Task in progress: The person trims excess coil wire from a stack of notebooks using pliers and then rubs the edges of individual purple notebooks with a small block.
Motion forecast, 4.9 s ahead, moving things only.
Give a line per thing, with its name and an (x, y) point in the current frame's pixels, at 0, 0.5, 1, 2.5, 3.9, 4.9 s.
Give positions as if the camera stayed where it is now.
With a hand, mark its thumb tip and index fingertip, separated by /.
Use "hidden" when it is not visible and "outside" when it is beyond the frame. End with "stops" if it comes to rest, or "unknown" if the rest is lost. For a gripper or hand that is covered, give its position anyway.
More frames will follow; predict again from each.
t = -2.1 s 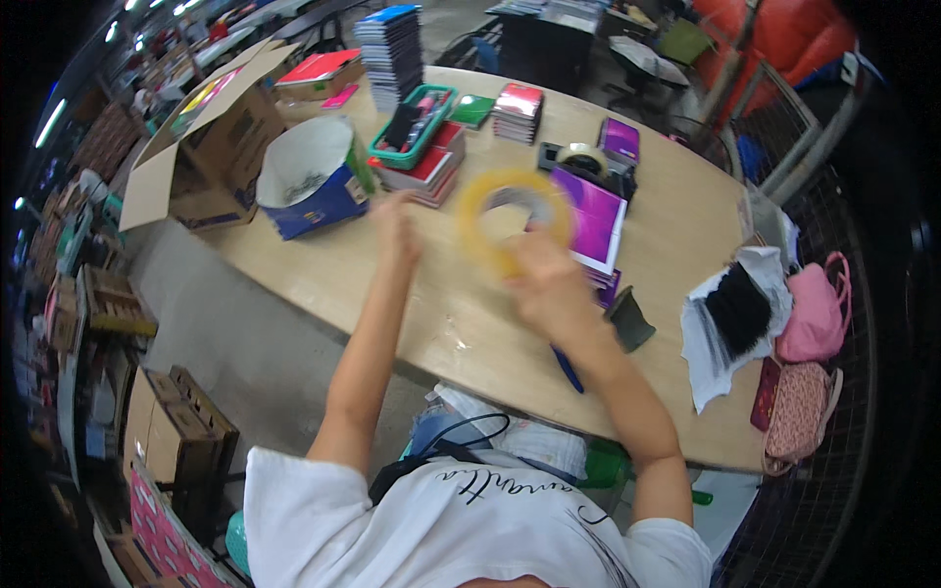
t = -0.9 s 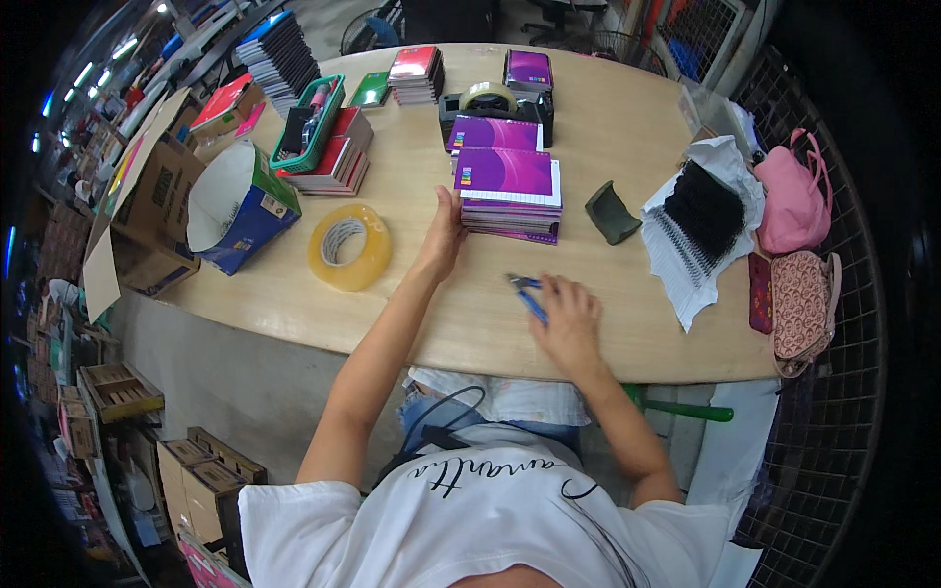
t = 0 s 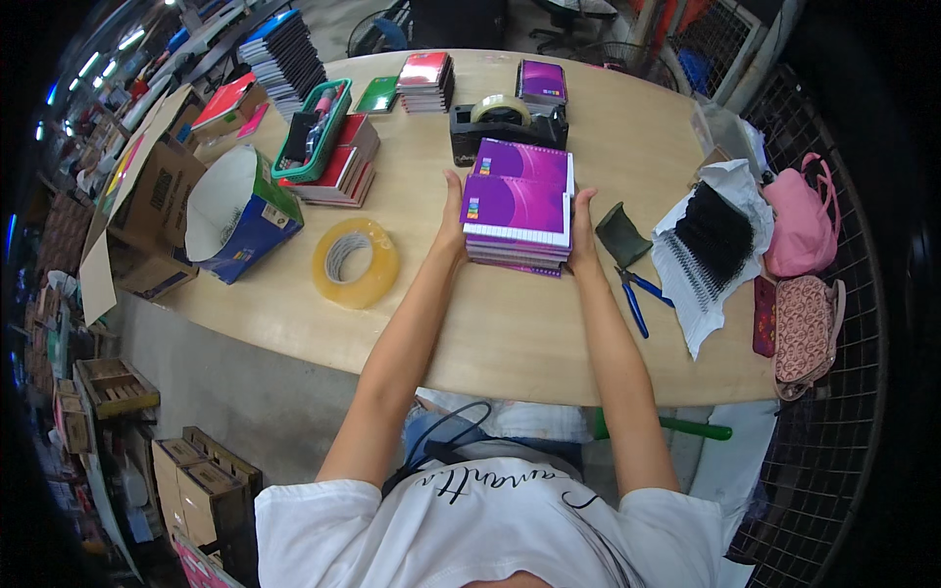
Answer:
purple notebook: (515, 209) (518, 208) (507, 329) (516, 328) (512, 328) (511, 338)
black spiral wire coil: hidden hidden (684, 250) hidden (593, 318) (599, 340)
left hand: (444, 167)/(494, 167) (476, 208)/(463, 197) (469, 312)/(470, 284) (500, 316)/(508, 284) (517, 321)/(495, 302) (520, 322)/(500, 302)
right hand: (594, 185)/(551, 173) (637, 248)/(647, 231) (689, 267)/(699, 251) (536, 319)/(544, 304) (580, 322)/(574, 312) (552, 332)/(558, 319)

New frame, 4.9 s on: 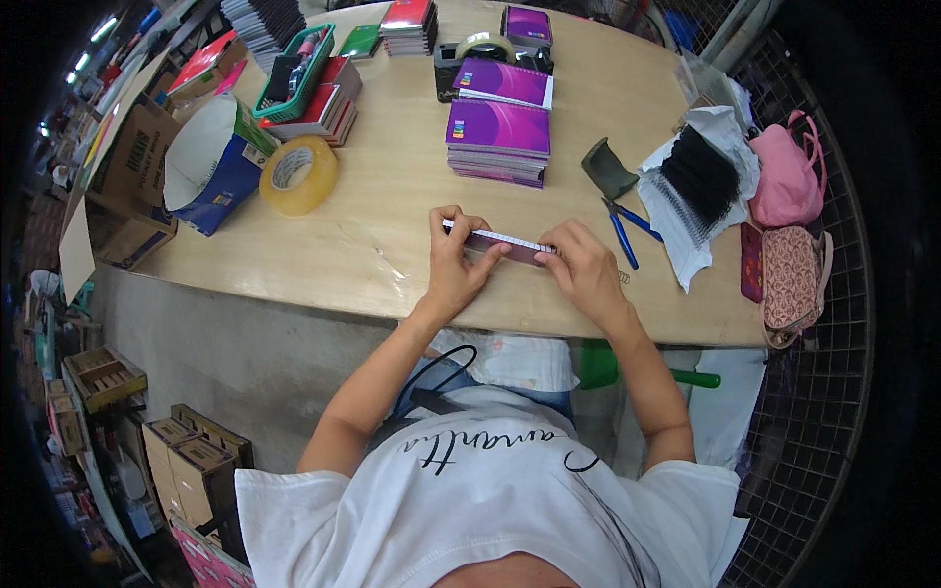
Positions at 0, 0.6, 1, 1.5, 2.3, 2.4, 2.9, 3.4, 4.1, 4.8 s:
blue-handled pliers: (626, 225) (626, 225) (626, 225) (626, 225) (626, 225) (626, 225) (626, 225) (626, 225) (626, 225) (559, 223)
dark green rubbing block: (607, 169) (607, 169) (607, 169) (600, 161) (554, 253) (567, 259) (547, 240) (536, 242) (510, 219) (510, 219)
purple notebook: (501, 245) (496, 250) (498, 251) (487, 255) (505, 263) (510, 271) (516, 273) (515, 268) (515, 263) (511, 281)
black spiral wire coil: (588, 265) (583, 261) (588, 267) (573, 272) (580, 291) (581, 306) (560, 285) (544, 282) (525, 251) (531, 265)
left hand: (506, 249)/(484, 228) (411, 319)/(406, 313) (391, 359)/(370, 346) (493, 264)/(470, 236) (525, 280)/(488, 243) (527, 283)/(489, 246) (530, 283)/(495, 242) (481, 247)/(479, 238) (475, 248)/(460, 208) (491, 249)/(468, 190)
right hand: (540, 257)/(546, 244) (537, 264)/(540, 247) (535, 266)/(545, 250) (587, 177)/(603, 176) (555, 268)/(544, 247) (590, 266)/(554, 260) (548, 256)/(528, 243) (541, 243)/(518, 239) (578, 223)/(588, 187) (552, 241)/(541, 210)

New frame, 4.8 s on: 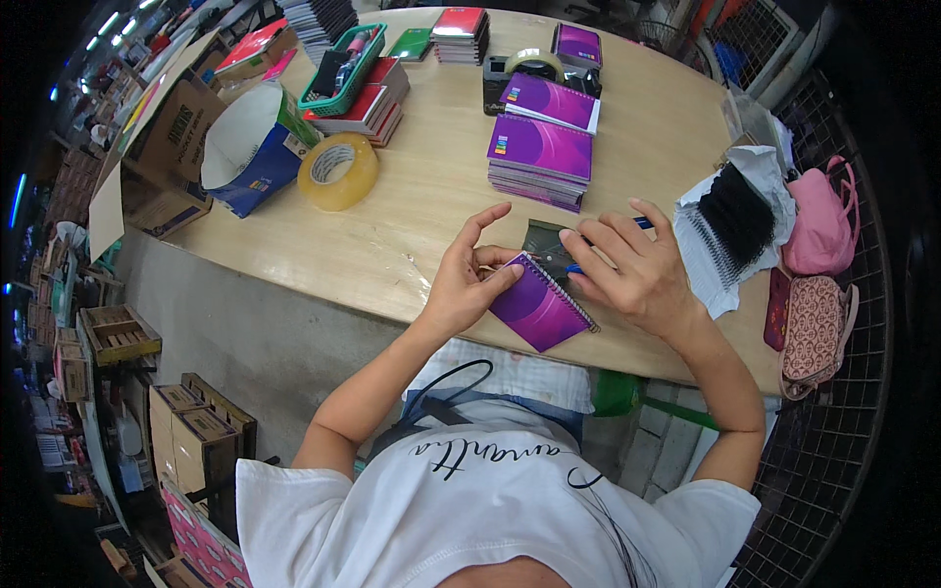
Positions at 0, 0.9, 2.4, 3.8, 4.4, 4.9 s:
blue-handled pliers: (593, 253) (647, 275) stops
dark green rubbing block: (548, 247) (548, 247) (548, 247) (548, 247) (545, 243) (601, 293)
purple notebook: (538, 304) (365, 248) (397, 256) stops
purple notebook: (541, 147) (541, 147) (514, 297) (519, 291) (511, 297) (528, 298)
black spiral wire coil: (560, 291) (342, 236) (374, 245) stops
black spiral wire coil: hidden hidden hidden (589, 306) (599, 338) (607, 343)
left hand: (523, 269)/(506, 208) (340, 268)/(331, 249) (494, 298)/(506, 272) (520, 290)/(504, 275) (528, 315)/(495, 282) (540, 314)/(510, 275)
right hand: (584, 269)/(576, 237) (642, 283)/(654, 264) (703, 233)/(703, 222) (568, 308)/(573, 294) (540, 276)/(528, 246) (602, 298)/(576, 285)

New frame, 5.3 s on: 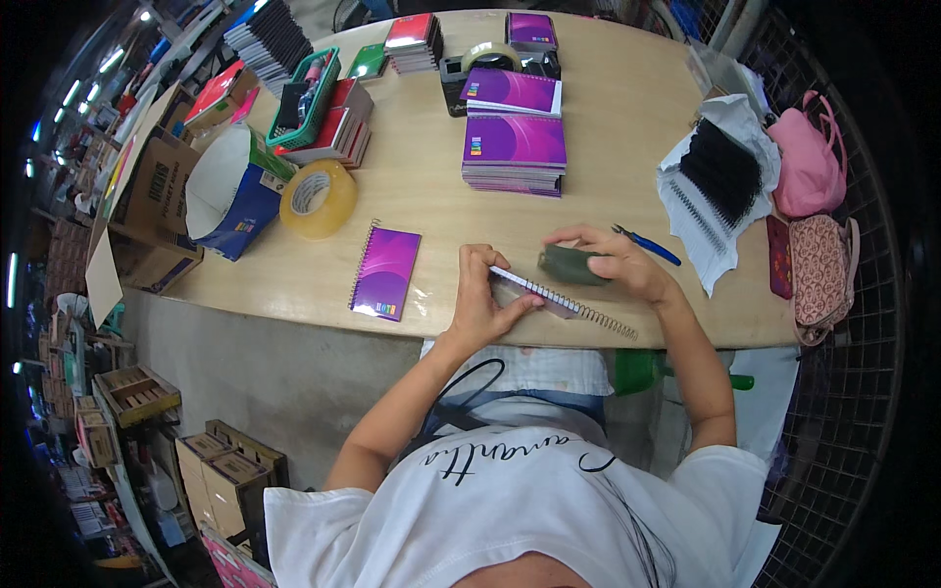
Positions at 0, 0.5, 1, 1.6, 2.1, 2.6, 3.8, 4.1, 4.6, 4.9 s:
blue-handled pliers: (640, 244) (640, 244) (640, 244) (640, 244) (640, 244) (641, 248) (566, 247) (620, 236) (624, 238) (629, 237)
dark green rubbing block: (575, 266) (536, 275) (535, 261) (528, 236) stops
purple notebook: (531, 294) (522, 294) (537, 292) (523, 286) (528, 291) (526, 293) (430, 313) (385, 280) (360, 273) (360, 276)
black spiral wire coil: (588, 313) (536, 303) (554, 294) (545, 268) (546, 270) (548, 276) (426, 311) (403, 318) (395, 295) (390, 281)
left hand: (540, 300)/(505, 263) (491, 272)/(476, 229) (499, 272)/(488, 253) (499, 270)/(485, 223) (516, 278)/(498, 225) (499, 272)/(470, 213) (446, 274)/(457, 265) (425, 231)/(428, 217) (399, 276)/(394, 236) (468, 147)/(445, 135)
right hand: (586, 265)/(555, 260) (543, 280)/(538, 266) (541, 263)/(529, 259) (610, 245)/(618, 203) (535, 280)/(545, 259) (646, 261)/(658, 229) (567, 256)/(568, 229) (619, 246)/(627, 220) (624, 249)/(634, 220) (537, 272)/(528, 241)

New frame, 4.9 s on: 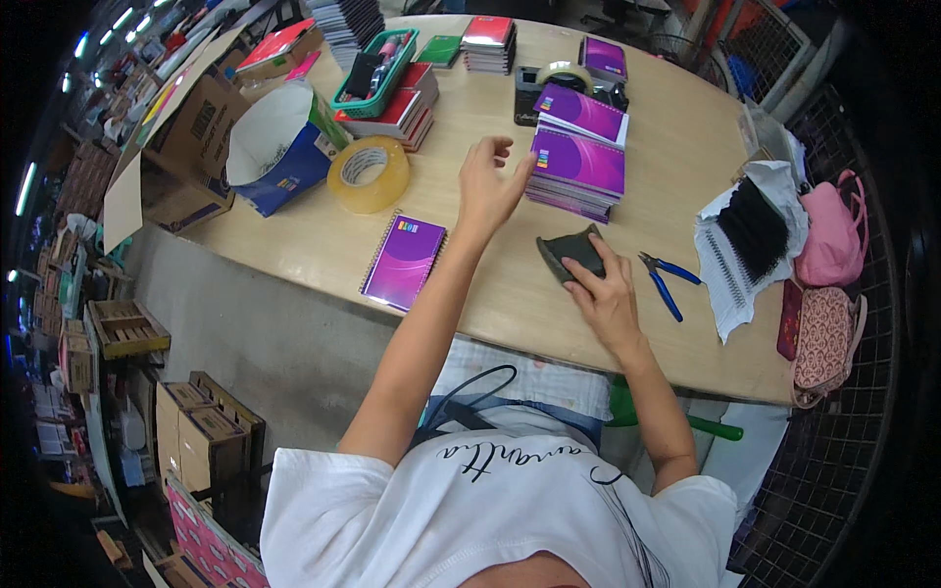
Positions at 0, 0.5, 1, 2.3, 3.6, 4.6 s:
dark green rubbing block: (570, 254) (597, 261) (597, 261) (597, 261) (618, 299) (577, 275)
purple notebook: (576, 160) (558, 154) (529, 287) (545, 290) (547, 287) (573, 293)
black spiral wire coil: hidden hidden hidden (619, 307) (617, 325) (597, 306)
left hand: (531, 161)/(509, 144) (527, 141)/(512, 136) (477, 291)/(505, 260) (533, 286)/(526, 274) (559, 302)/(527, 260) (567, 297)/(549, 248)
right hand: (569, 293)/(567, 262) (715, 249)/(724, 245) (682, 283)/(679, 258) (606, 309)/(599, 294) (631, 294)/(599, 284) (600, 262)/(585, 263)

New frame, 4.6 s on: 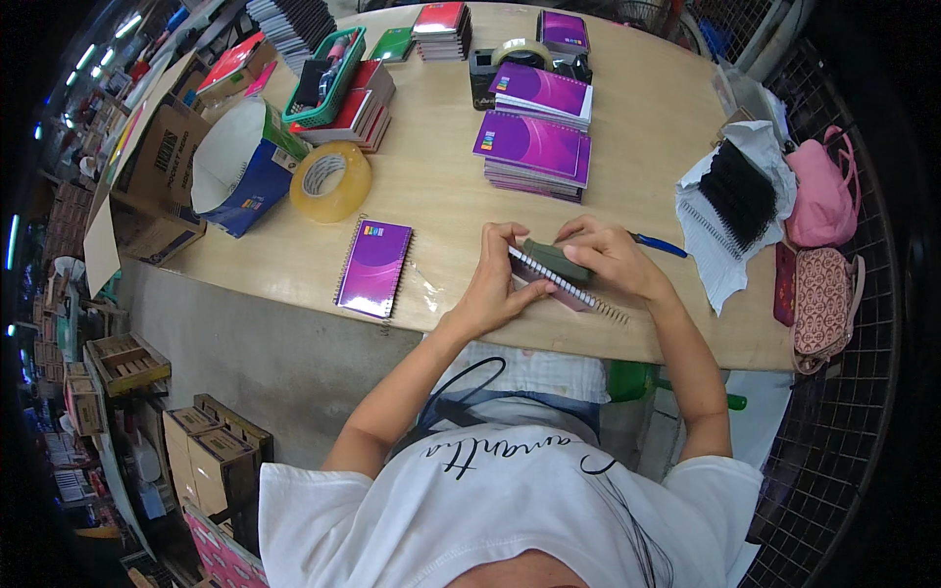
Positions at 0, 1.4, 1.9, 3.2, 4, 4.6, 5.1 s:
blue-handled pliers: (650, 244) (567, 250) (570, 272) (637, 258) stops
dark green rubbing block: (554, 262) (548, 243) (548, 243) (551, 226) stops
purple notebook: (551, 281) (537, 305) (551, 317) (367, 269) stops
purple notebook: (528, 143) (528, 143) (528, 143) (528, 143) (499, 288) stops
black spiral wire coil: (578, 293) (558, 289) (567, 295) (344, 261) stops
black spiral wire coil: hidden hidden hidden hidden (600, 276) (587, 291) (573, 293)
left hand: (546, 286)/(522, 237) (506, 273)/(475, 202) (515, 280)/(486, 212) (472, 131)/(443, 102) (472, 301)/(482, 280) (496, 286)/(486, 275) (496, 286)/(487, 276)
right hand: (575, 247)/(561, 249) (576, 269)/(563, 238) (569, 285)/(568, 256) (559, 269)/(553, 229) (607, 280)/(598, 268) (576, 294)/(571, 284) (553, 306)/(561, 286)

